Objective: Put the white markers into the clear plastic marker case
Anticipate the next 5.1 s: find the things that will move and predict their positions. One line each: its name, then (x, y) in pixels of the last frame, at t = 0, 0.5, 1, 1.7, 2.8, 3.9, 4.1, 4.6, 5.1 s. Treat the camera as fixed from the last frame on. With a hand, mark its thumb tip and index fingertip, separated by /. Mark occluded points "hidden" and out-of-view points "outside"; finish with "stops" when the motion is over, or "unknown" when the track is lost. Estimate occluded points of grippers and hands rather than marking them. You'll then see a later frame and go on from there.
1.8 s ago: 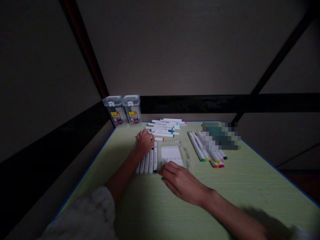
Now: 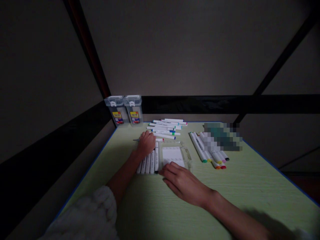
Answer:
white marker with red cap: (154, 140) (154, 139) (155, 138) (157, 137) (163, 145) (166, 150) (165, 153) (165, 153) (166, 148)
left hand: (155, 136)/(154, 139) (154, 136)/(153, 137) (155, 136)/(154, 139) (158, 136)/(158, 137) (166, 148)/(167, 147) (162, 146)/(159, 150) (163, 145)/(156, 149) (166, 147)/(158, 149) (160, 145)/(162, 148)
right hand: (165, 179)/(161, 180) (166, 180)/(160, 180) (165, 180)/(160, 180) (165, 180)/(161, 181) (174, 166)/(170, 165) (175, 167)/(173, 162) (173, 169)/(172, 166) (172, 171)/(174, 174) (175, 168)/(170, 162)

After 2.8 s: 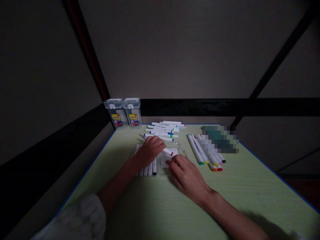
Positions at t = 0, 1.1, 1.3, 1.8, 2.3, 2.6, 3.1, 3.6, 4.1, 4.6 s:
white marker with red cap: (161, 147) (163, 153) (162, 155) (162, 156) (164, 150) (163, 152) (164, 153) (163, 153) (160, 156) (157, 157)
clear plastic marker case: (159, 160) (159, 160) (159, 160) (159, 160) (159, 160) (159, 161) (156, 168) stops
left hand: (164, 151)/(165, 149) (160, 148)/(156, 153) (160, 148)/(154, 152) (163, 149)/(155, 151) (158, 147)/(159, 151) (156, 158)/(157, 147) (155, 157)/(152, 155) (157, 147)/(157, 150) (159, 148)/(152, 148) (154, 146)/(148, 147)
right hand: (171, 169)/(167, 168) (172, 169)/(171, 165) (170, 172)/(170, 169) (169, 174)/(171, 177) (172, 170)/(167, 165) (172, 171)/(167, 165) (171, 171)/(167, 164) (171, 171)/(167, 165) (166, 177)/(161, 169) (171, 178)/(166, 175)

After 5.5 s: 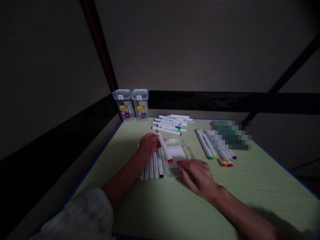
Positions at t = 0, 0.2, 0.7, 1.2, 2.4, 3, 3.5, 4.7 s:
white marker with red cap: (165, 148) (164, 147) (167, 149) (166, 150) (166, 150) (167, 152) (168, 155) (167, 156)
left hand: (160, 137)/(156, 136) (159, 136)/(156, 136) (165, 138)/(160, 137) (167, 138)/(159, 137) (166, 139)/(159, 138) (167, 140)/(165, 132) (164, 139)/(168, 136) (161, 141)/(167, 139)
right hand: (180, 169)/(176, 168) (180, 168)/(175, 165) (174, 172)/(167, 163) (174, 171)/(164, 165) (174, 171)/(168, 163) (172, 172)/(166, 165) (172, 174)/(166, 168) (170, 175)/(165, 170)

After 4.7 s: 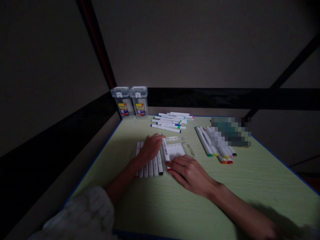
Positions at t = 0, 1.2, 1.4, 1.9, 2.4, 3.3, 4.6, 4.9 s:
left hand: (161, 139)/(167, 137) (156, 143)/(166, 139) stops

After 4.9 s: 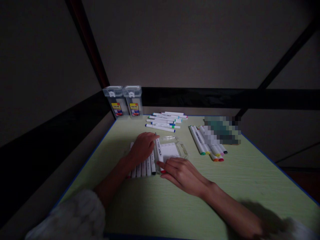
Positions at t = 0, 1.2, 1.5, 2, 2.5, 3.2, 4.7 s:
white marker with red cap: (160, 153) (161, 144) (161, 144) (161, 143) (164, 139) (175, 136) (190, 139)
left hand: (152, 142)/(160, 138) (152, 136)/(161, 128) (152, 137)/(161, 128) (152, 137)/(161, 127) (153, 139)/(161, 124) (155, 141)/(160, 122) (156, 143)/(163, 125)
right hand: (161, 177)/(157, 166) (166, 169)/(160, 162) (166, 169)/(160, 163) (168, 167)/(161, 161) (176, 162)/(166, 155) (177, 159)/(169, 151) (187, 150)/(186, 146)

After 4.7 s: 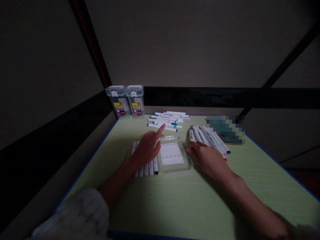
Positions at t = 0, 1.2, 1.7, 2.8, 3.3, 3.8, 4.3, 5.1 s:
white marker with dark blue cap: (163, 127) (163, 127) (163, 127) (163, 127) (163, 126) (164, 127) (164, 128) (165, 134)
clear plastic marker case: (159, 156) (159, 156) (159, 156) (158, 152) (157, 145) (157, 145) (157, 145) (157, 151)
left hand: (159, 142)/(166, 124) (160, 146)/(168, 135) (160, 146)/(164, 139) (161, 143)/(161, 130) (161, 140)/(158, 126) (160, 140)/(158, 127) (160, 139)/(158, 128) (158, 142)/(158, 130)
right hand: (190, 149)/(188, 145) (188, 151)/(194, 153) (189, 151)/(196, 153) (184, 153)/(184, 145) (181, 155)/(182, 148) (179, 158)/(182, 160) (177, 160)/(180, 162) (174, 165)/(180, 168)

